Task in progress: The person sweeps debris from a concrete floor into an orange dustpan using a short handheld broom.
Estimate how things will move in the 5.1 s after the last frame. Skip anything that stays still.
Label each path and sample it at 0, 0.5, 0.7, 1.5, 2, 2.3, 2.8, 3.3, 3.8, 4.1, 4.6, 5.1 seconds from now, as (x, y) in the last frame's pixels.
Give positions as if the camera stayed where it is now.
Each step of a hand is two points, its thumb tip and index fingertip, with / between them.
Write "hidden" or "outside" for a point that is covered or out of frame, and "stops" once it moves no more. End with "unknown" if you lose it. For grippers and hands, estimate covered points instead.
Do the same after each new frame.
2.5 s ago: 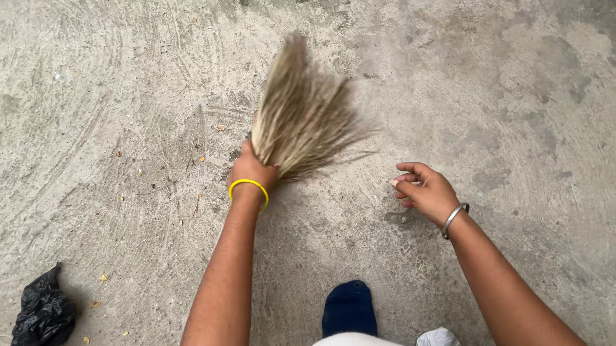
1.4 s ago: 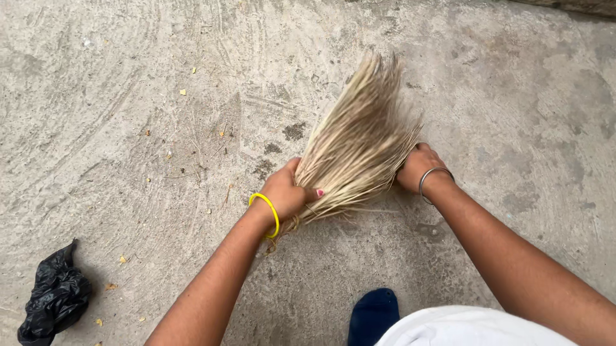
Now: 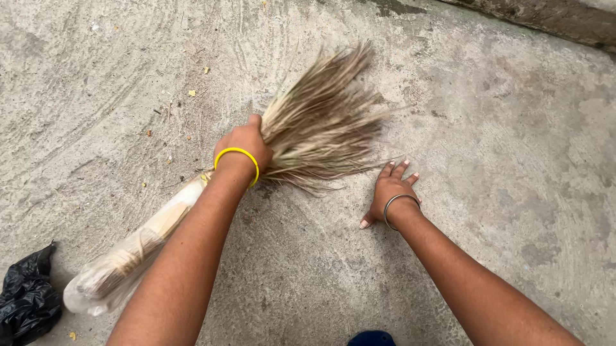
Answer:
short straw broom: (262, 152) (289, 156) (259, 100) (264, 104) (210, 99) (235, 200) (217, 155) (289, 177) (360, 204) (319, 130) (285, 213) (289, 204)
left hand: (265, 149)/(256, 127) (303, 158)/(288, 125) (263, 91)/(252, 65) (277, 109)/(255, 87) (223, 108)/(195, 86) (250, 199)/(239, 166) (210, 141)/(184, 123) (184, 187)/(193, 170) (152, 221)/(140, 218) (164, 225)/(149, 220) (226, 206)/(214, 196) (128, 247)/(59, 268)
right hand: (358, 226)/(392, 160) (361, 230)/(389, 174) (359, 230)/(394, 163) (359, 227)/(393, 161) (360, 227)/(393, 161) (361, 227)/(393, 160) (320, 195)/(346, 156) (277, 208)/(277, 163) (368, 229)/(359, 209) (303, 153)/(316, 119) (290, 244)/(284, 165) (290, 225)/(298, 223)

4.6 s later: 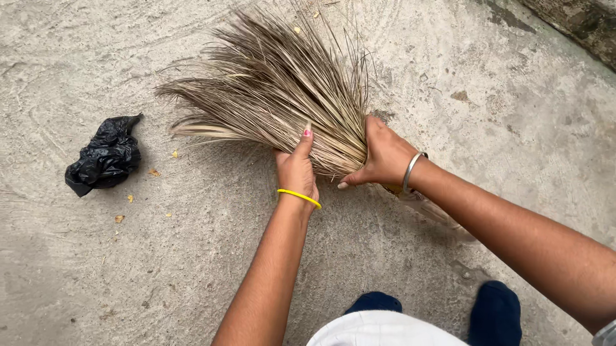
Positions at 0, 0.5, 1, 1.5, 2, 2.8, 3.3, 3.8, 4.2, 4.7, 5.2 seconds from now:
short straw broom: (351, 159) (359, 150) (357, 143) (330, 226) (309, 308) (297, 338) (268, 220) (280, 147) (304, 155) (330, 150) (346, 162)
left hand: (308, 130)/(292, 122) (241, 120)/(178, 116) (261, 154)/(222, 143) (274, 147)/(246, 131) (297, 136)/(269, 113) (289, 155)/(265, 140) (221, 154)/(192, 136) (207, 171)/(171, 162) (207, 195)/(167, 191) (210, 196)/(167, 185) (210, 201)/(167, 181)
right hand: (345, 187)/(365, 116) (359, 166)/(356, 173) (337, 145)/(346, 155) (308, 222)/(318, 231) (289, 300)/(295, 318) (235, 325)/(237, 331) (231, 171)/(222, 184) (254, 134)/(263, 150) (283, 141)/(295, 156) (304, 146)/(318, 151) (322, 153)/(334, 174)

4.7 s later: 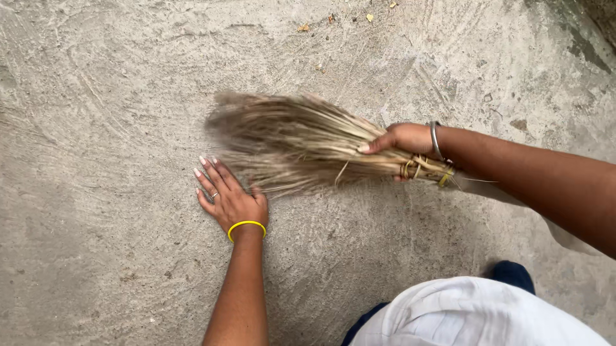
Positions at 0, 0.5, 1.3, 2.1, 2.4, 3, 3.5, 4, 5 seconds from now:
short straw broom: (385, 161) (405, 179) (466, 127) (356, 152) (336, 246) (338, 104) outside (242, 234) outside
left hand: (252, 180)/(212, 160) (251, 185)/(213, 156) (255, 144)/(225, 137) (291, 257)/(248, 231) (295, 239)/(238, 212) (248, 316)/(201, 297) outside/(165, 340) outside outside
right hand: (361, 151)/(369, 156) (385, 166)/(386, 187) (455, 117)/(454, 129) (337, 137)/(339, 148) (316, 232)/(325, 241) (326, 78)/(329, 76) outside (219, 226)/(225, 226) outside

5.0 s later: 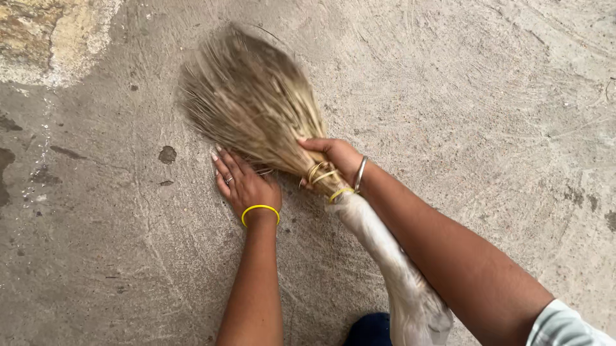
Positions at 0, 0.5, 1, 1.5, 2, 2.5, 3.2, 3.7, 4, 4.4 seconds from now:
short straw broom: (308, 163) (410, 100) (375, 63) (329, 91) outside outside (580, 8) (575, 45) outside outside
left hand: (263, 175)/(228, 152) (258, 156)/(224, 137) (263, 69)/(231, 22) outside outside outside outside outside outside outside
right hand: (302, 142)/(297, 155) (419, 74)/(406, 84) (386, 51)/(374, 62) (328, 53)/(315, 65) outside outside outside (606, 29)/(596, 45) outside outside

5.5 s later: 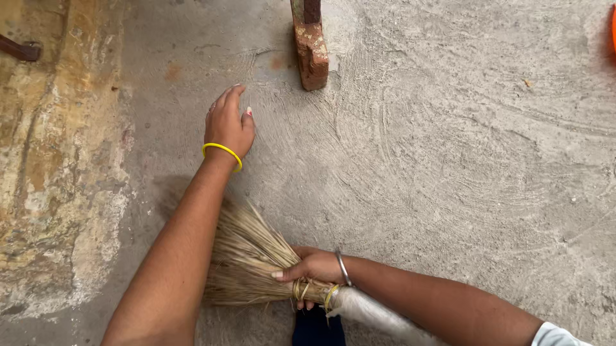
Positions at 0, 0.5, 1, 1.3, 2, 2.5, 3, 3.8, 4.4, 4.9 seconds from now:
short straw broom: (294, 284) (273, 166) (248, 111) (197, 133) (186, 88) (248, 30) (271, 30) (249, 75) (273, 120) (304, 208)
left hand: (247, 114)/(240, 86) (207, 105)/(185, 82) (165, 163)/(147, 146) (140, 119)/(120, 100) (158, 124)/(123, 118) (159, 123)/(126, 115) (160, 131)/(130, 120) (198, 107)/(180, 95) (203, 92)/(190, 83) (259, 56)/(247, 39)
right hand: (278, 279)/(276, 259) (257, 151)/(274, 137) (234, 97)/(241, 110) (185, 121)/(191, 131) (174, 70)/(197, 58) outside (261, 15)/outside (252, 58)/(263, 59) (274, 106)/(267, 120) (308, 191)/(294, 205)

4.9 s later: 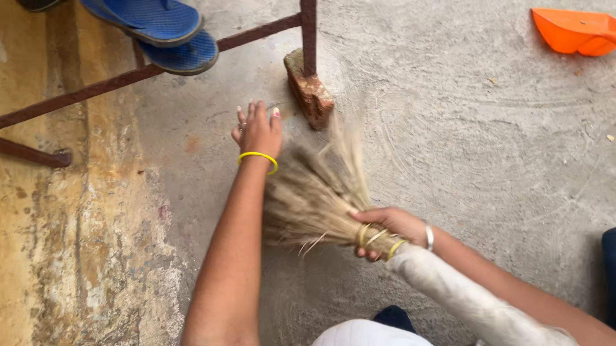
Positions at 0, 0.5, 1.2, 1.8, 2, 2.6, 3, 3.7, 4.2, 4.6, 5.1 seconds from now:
short straw broom: (356, 231) (456, 136) (520, 86) (578, 113) (569, 116) (589, 96) (536, 147) (516, 139) (530, 144) (551, 82) (538, 49)
left hand: (277, 116)/(261, 104) (319, 134)/(311, 117) (392, 119)/(372, 96) (464, 130)/(439, 105) (497, 96)/(471, 70) (518, 102)/(502, 76) (541, 106)/(532, 76) (553, 94)/(549, 64) (564, 87)/(572, 55) (560, 85)/(541, 60) (570, 38)/(527, 28)
right hand: (356, 215)/(345, 231) (456, 121)/(467, 111) (513, 77)/(533, 44) (569, 106)/(569, 80) (571, 105)/(556, 87) (583, 83)/(588, 63) (539, 141)/(519, 128) (518, 129)/(497, 119) (533, 138)/(501, 122) (551, 70)/(574, 55) (578, 84)/(566, 63)

